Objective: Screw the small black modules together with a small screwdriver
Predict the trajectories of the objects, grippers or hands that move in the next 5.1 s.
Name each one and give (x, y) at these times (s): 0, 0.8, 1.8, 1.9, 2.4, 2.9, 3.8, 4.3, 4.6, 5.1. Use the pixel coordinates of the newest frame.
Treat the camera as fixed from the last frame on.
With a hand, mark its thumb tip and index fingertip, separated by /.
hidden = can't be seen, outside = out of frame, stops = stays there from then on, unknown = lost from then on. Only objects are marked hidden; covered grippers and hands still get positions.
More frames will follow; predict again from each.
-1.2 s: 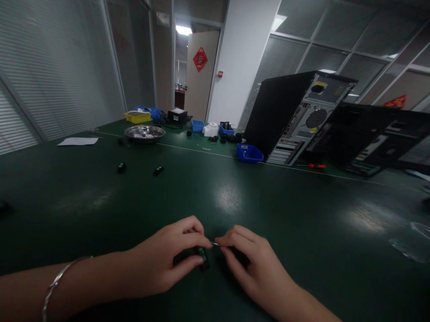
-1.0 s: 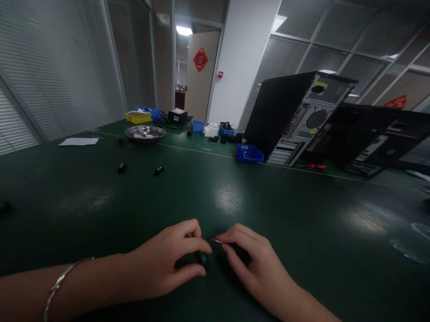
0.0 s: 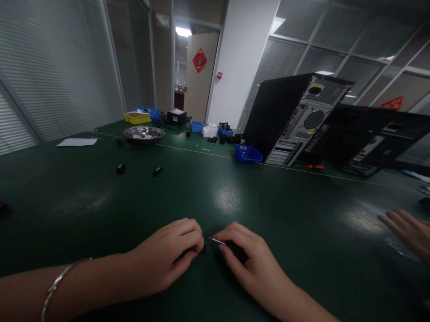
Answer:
small screwdriver with dark green handle: (232, 248) (233, 249) (232, 258) (232, 258) (233, 257) (234, 253) (233, 252) (232, 259) (232, 263) (233, 251)
left hand: (188, 253)/(198, 259) (194, 253)/(203, 249) (197, 259)/(206, 254) (196, 260)/(206, 254) (197, 265)/(207, 258) (188, 250)/(211, 256) (196, 260)/(208, 244) (194, 251)/(209, 251) (194, 259)/(210, 256) (193, 261)/(212, 232)
right hand: (223, 247)/(213, 248) (222, 249)/(212, 250) (219, 253)/(209, 258) (219, 253)/(209, 258) (220, 252)/(209, 258) (223, 251)/(211, 253) (223, 249)/(212, 252) (223, 253)/(212, 259) (221, 257)/(212, 261) (225, 249)/(213, 250)

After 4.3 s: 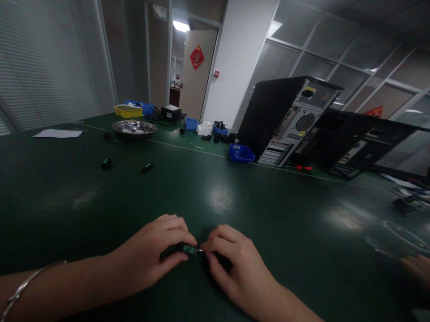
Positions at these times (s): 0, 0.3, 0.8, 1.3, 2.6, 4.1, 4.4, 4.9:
small black module with green circuit board: (189, 250) (191, 255) (190, 254) (190, 252) (187, 253) (191, 256) stops
small screwdriver with dark green handle: (220, 259) (220, 263) (221, 251) (208, 251) (218, 250) hidden hidden hidden
left hand: (181, 251)/(196, 250) (181, 259)/(197, 256) (179, 261)/(200, 231) (181, 261)/(201, 232) (160, 254)/(167, 254) (180, 257)/(185, 272) (178, 255)/(184, 269) (177, 257)/(181, 275)
right hand: (211, 253)/(200, 259) (209, 256)/(199, 261) (213, 249)/(200, 250) (210, 259)/(201, 260) (213, 247)/(202, 244) (203, 264)/(190, 260) stops

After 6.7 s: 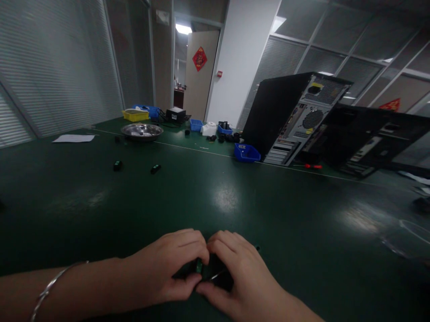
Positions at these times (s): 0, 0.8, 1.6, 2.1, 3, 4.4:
small black module with green circuit board: (200, 268) (200, 270) (201, 265) (203, 271) (132, 162) hidden
small black module with green circuit board: (155, 168) (155, 168) (155, 168) (155, 168) (155, 168) (149, 177)
left hand: (190, 277)/(206, 272) (194, 278)/(205, 272) (193, 271)/(199, 282) (191, 278)/(202, 294) (139, 164)/(139, 160) (160, 179)/(163, 171)
right hand: (199, 291)/(207, 270) (198, 291)/(205, 268) (197, 292)/(201, 265) (198, 293)/(204, 268) (205, 281)/(199, 243) (202, 261)/(206, 262)

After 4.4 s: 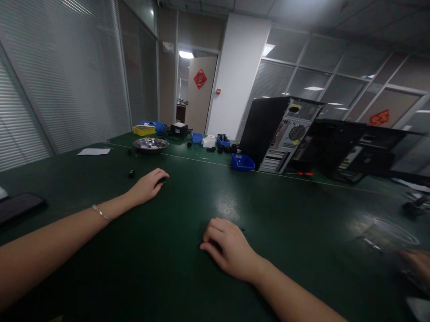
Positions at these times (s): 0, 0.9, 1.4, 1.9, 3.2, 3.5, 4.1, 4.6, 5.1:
small black module with green circuit board: (161, 181) (160, 181) (191, 189) (217, 214) (210, 217) (214, 219) (213, 210) (211, 220) (208, 221)
small screwdriver with dark green handle: (220, 245) (220, 245) (220, 245) (220, 245) (220, 245) (220, 245) (220, 245) (233, 236) (234, 238)
left hand: (167, 184)/(169, 177) (166, 183)/(169, 179) (186, 189)/(190, 187) (218, 229)/(217, 223) (212, 239)/(214, 224) (212, 235)/(213, 225) (210, 221)/(208, 208) (205, 221)/(212, 222) (204, 225)/(211, 222)
right hand: (202, 246)/(205, 247) (202, 247)/(206, 246) (209, 249)/(213, 248) (213, 238)/(213, 222) (211, 239)/(210, 227) (210, 240)/(209, 227) (213, 239)/(211, 219) (219, 237)/(218, 233) (226, 249)/(225, 237)

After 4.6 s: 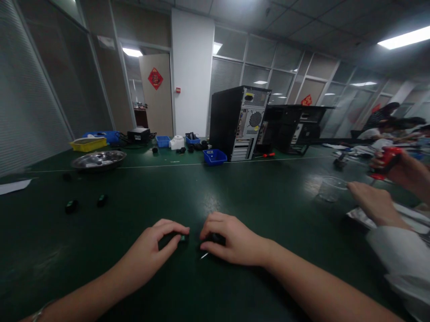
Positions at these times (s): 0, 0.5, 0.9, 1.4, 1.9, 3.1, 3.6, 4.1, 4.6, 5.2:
small screwdriver with dark green handle: (216, 243) (218, 243) (216, 236) (217, 234) (216, 243) (209, 234) (213, 228) (213, 238) (215, 234) (215, 234)
left hand: (182, 237)/(191, 234) (182, 242)/(190, 234) (181, 244)/(189, 237) (181, 245)/(188, 240) (180, 245)/(188, 242) (179, 246)/(187, 240) (178, 251)/(188, 233) (175, 247)/(184, 241) (175, 245)/(183, 240) (175, 247)/(183, 234)
right hand: (203, 250)/(201, 244) (213, 260)/(209, 247) (208, 241)/(205, 243) (209, 238)/(204, 241) (208, 249)/(202, 246) (202, 236)/(200, 226) (206, 227)/(199, 223) (209, 239)/(197, 237) (209, 234)/(198, 234) (210, 237)/(202, 232)

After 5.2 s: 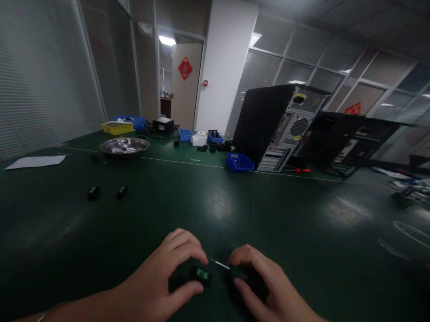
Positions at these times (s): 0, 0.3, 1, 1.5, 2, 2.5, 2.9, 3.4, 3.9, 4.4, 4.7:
small black module with green circuit board: (202, 276) (203, 276) (203, 277) (204, 279) (202, 283) (205, 300) (201, 274) (202, 278) (204, 287) stops
small screwdriver with dark green handle: (243, 275) (246, 274) (244, 283) (244, 283) (247, 275) (249, 272) (245, 283) (244, 286) (247, 286) (247, 291) (247, 296)
left hand: (196, 285)/(207, 271) (194, 276)/(201, 271) (193, 279)/(203, 276) (193, 285)/(202, 279) (197, 307)/(206, 279) (192, 301)/(223, 292) (191, 280)/(205, 277) (193, 283)/(206, 280) (194, 293)/(208, 289) stops
right hand: (240, 282)/(232, 275) (242, 280)/(232, 274) (246, 293)/(233, 283) (242, 292)/(231, 284) (243, 281)/(234, 276) (246, 277)/(238, 273) (243, 289)/(235, 284) (244, 293)/(233, 287) (244, 296)/(235, 292) (249, 302)/(238, 301) (247, 303)/(234, 302)

